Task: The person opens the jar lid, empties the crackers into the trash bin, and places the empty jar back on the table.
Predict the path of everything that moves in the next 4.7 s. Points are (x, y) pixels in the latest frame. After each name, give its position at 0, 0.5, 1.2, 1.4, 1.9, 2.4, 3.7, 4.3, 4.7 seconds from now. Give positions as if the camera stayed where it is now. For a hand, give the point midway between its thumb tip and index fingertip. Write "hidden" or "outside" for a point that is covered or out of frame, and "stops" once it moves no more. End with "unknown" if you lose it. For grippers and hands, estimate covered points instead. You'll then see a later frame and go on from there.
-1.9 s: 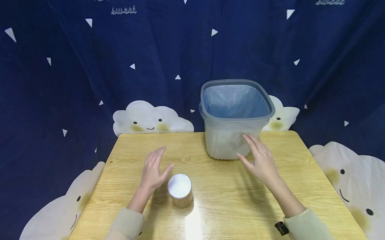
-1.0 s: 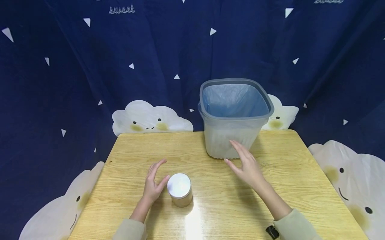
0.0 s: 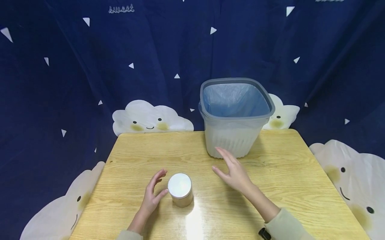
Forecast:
left hand: (167, 180) (169, 185) (173, 189) (174, 189) (175, 189) stops
right hand: (216, 157) (209, 163) (200, 170) (197, 171) (192, 175) (188, 178) (180, 187) stops

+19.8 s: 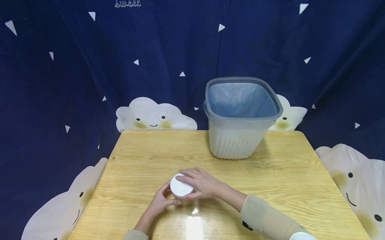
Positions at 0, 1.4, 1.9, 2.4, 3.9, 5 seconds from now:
white round jar lid: (182, 185) (190, 179) (195, 176) (199, 176) (216, 175) (230, 175)
right hand: (181, 188) (189, 181) (194, 179) (199, 179) (215, 177) (229, 177)

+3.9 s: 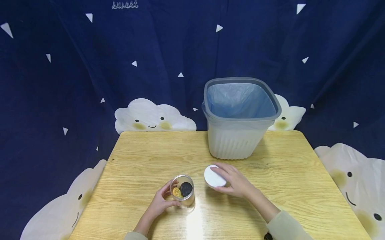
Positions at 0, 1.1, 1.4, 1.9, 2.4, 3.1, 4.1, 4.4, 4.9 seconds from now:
white round jar lid: (215, 176) (229, 176) (232, 176) (237, 178) (240, 180) (243, 183) stops
right hand: (214, 178) (228, 178) (231, 178) (236, 178) (239, 180) (241, 182) (242, 184) stops

